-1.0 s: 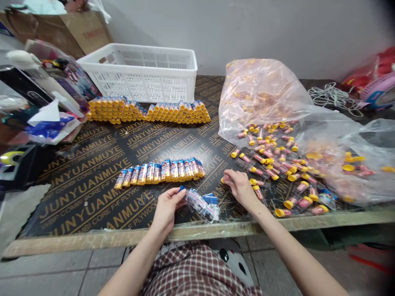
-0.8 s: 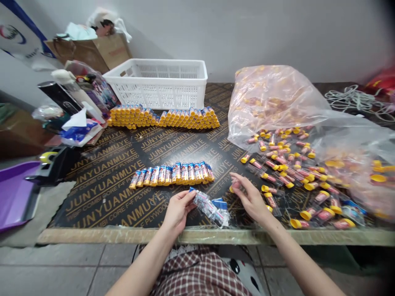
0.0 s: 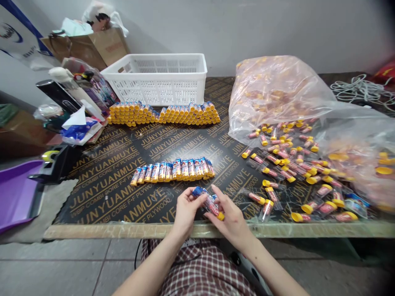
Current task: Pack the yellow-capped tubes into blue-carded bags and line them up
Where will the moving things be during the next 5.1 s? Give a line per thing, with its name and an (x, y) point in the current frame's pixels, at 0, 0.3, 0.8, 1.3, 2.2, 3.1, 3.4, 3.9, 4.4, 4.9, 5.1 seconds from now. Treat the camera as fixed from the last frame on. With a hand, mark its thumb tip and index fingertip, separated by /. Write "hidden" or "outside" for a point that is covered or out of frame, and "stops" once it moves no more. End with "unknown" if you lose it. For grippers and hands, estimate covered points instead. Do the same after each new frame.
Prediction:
yellow-capped pink tube: (214, 210) (211, 211) (220, 190) (223, 198) (232, 218) (169, 171) stops
clear bag with blue card: (206, 200) (206, 202) (220, 188) (240, 178) (230, 213) (169, 168) stops
yellow-capped pink tube: (255, 197) (255, 197) (255, 197) (255, 197) (255, 197) (255, 197) (256, 199) (242, 199) (225, 205) (214, 207) (216, 212)
clear bag with blue card: hidden hidden hidden hidden hidden (205, 199) (208, 200) (203, 197) (203, 198) (207, 200) (212, 205)
left hand: (206, 192)/(201, 191) (208, 195)/(203, 187) (228, 194)/(225, 188) (238, 184)/(240, 183) (230, 205)/(231, 203) (176, 161)/(168, 162) (200, 190)/(195, 191) (204, 192)/(197, 187) (199, 188)/(196, 192) (205, 190)/(201, 192) (216, 201)/(211, 195)
right hand: (211, 214)/(215, 187) (221, 219)/(218, 194) (230, 190)/(229, 176) (234, 174)/(238, 170) (232, 225)/(227, 187) (247, 195)/(249, 177) (251, 197)/(250, 191) (242, 202)/(240, 196) (232, 216)/(227, 203) (228, 221)/(217, 207) (226, 219)/(223, 197)

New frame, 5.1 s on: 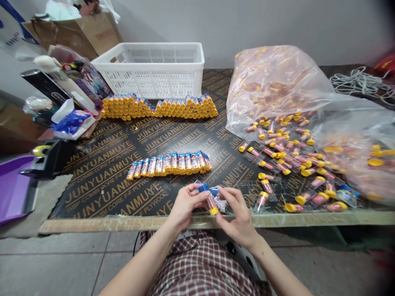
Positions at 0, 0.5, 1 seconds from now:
yellow-capped pink tube: (211, 204) (216, 213) (153, 163)
clear bag with blue card: (208, 197) (214, 207) (152, 160)
left hand: (212, 193)/(207, 188) (221, 206)/(218, 202) (172, 159)/(163, 157)
right hand: (222, 211)/(219, 189) (222, 223)/(217, 189) (241, 195)/(251, 172)

